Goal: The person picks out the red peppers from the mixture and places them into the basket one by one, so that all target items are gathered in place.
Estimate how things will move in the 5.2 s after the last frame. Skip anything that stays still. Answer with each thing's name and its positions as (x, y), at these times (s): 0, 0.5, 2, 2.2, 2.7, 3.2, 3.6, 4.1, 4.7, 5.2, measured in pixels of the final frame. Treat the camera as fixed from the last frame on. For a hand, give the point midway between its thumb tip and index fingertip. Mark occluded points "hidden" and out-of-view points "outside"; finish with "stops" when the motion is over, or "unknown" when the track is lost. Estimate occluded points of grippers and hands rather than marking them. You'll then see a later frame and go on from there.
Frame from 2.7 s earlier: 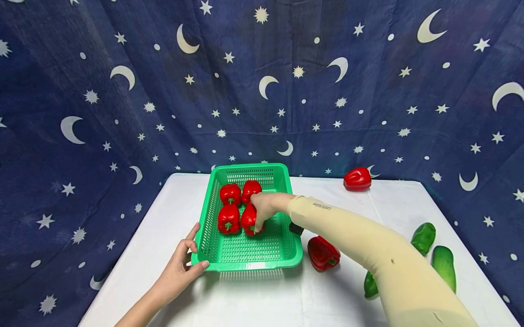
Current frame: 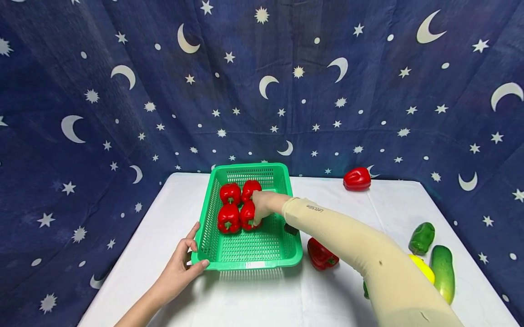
right hand: (256, 215) (254, 207) (296, 181) (303, 179) (330, 174) (354, 176) (365, 180) (368, 179) (366, 176) (360, 177)

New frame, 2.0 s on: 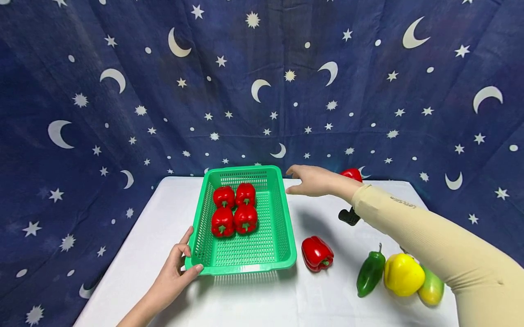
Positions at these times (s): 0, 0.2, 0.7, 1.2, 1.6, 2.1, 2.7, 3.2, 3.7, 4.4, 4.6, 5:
red bell pepper: (351, 177) (351, 177) (351, 177) (351, 177) (348, 182) (349, 182) (348, 181) (346, 181) (345, 183) (347, 186) stops
right hand: (289, 183) (296, 181) (322, 175) (345, 177) (357, 181) (360, 180) (357, 177) (352, 178) (351, 180) stops

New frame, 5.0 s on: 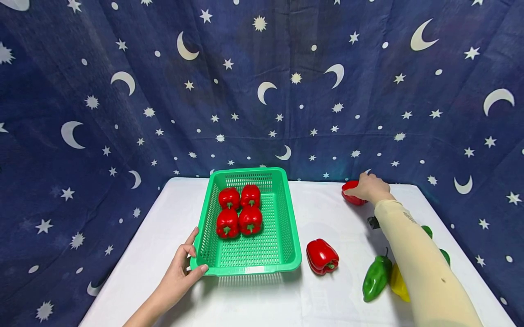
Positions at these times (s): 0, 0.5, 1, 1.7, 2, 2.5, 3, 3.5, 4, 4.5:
red bell pepper: (354, 193) (354, 194) (356, 200) (356, 199) (356, 199) (356, 200) (355, 201) (345, 192) (320, 188) (287, 200)
right hand: (358, 187) (358, 185) (360, 189) (360, 193) (359, 193) (358, 195) (358, 197) (348, 187) (320, 185) (287, 196)

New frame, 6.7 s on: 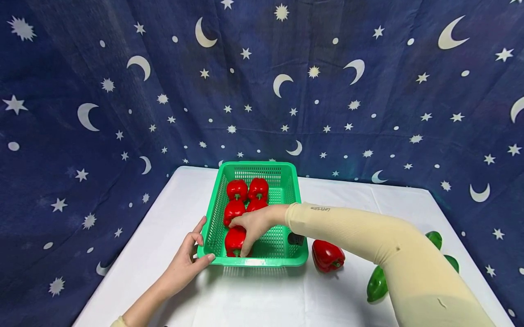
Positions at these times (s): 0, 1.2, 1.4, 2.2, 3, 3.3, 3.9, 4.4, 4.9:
right hand: (236, 244) (241, 239) (239, 239) (259, 225) (303, 207) (318, 209) (328, 236) (330, 246) (335, 249)

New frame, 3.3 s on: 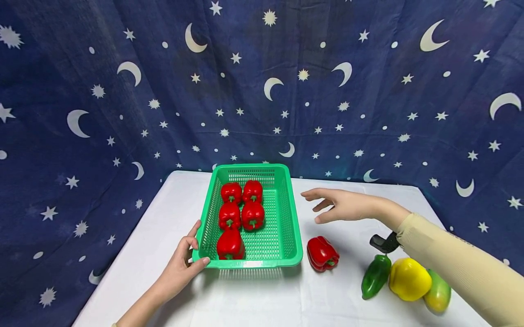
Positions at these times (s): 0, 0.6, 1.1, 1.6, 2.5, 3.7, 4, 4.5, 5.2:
red bell pepper: (323, 253) (323, 253) (323, 253) (323, 253) (323, 254) (323, 253) (323, 254) (325, 251) (332, 228)
right hand: (310, 209) (321, 235) (324, 245) (328, 248) (324, 252) (324, 254) (325, 254) (327, 251) (334, 229)

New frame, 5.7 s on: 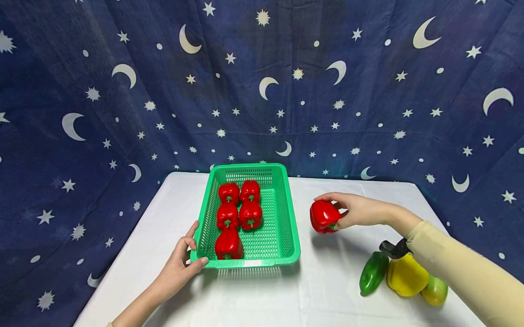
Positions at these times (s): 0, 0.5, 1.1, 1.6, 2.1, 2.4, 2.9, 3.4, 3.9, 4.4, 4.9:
red bell pepper: (325, 216) (316, 206) (293, 206) (276, 211) (264, 217) (262, 220) (257, 229) (257, 238) stops
right hand: (327, 216) (316, 205) (293, 205) (278, 209) (266, 216) (263, 221) (260, 231) (259, 238) (260, 243) stops

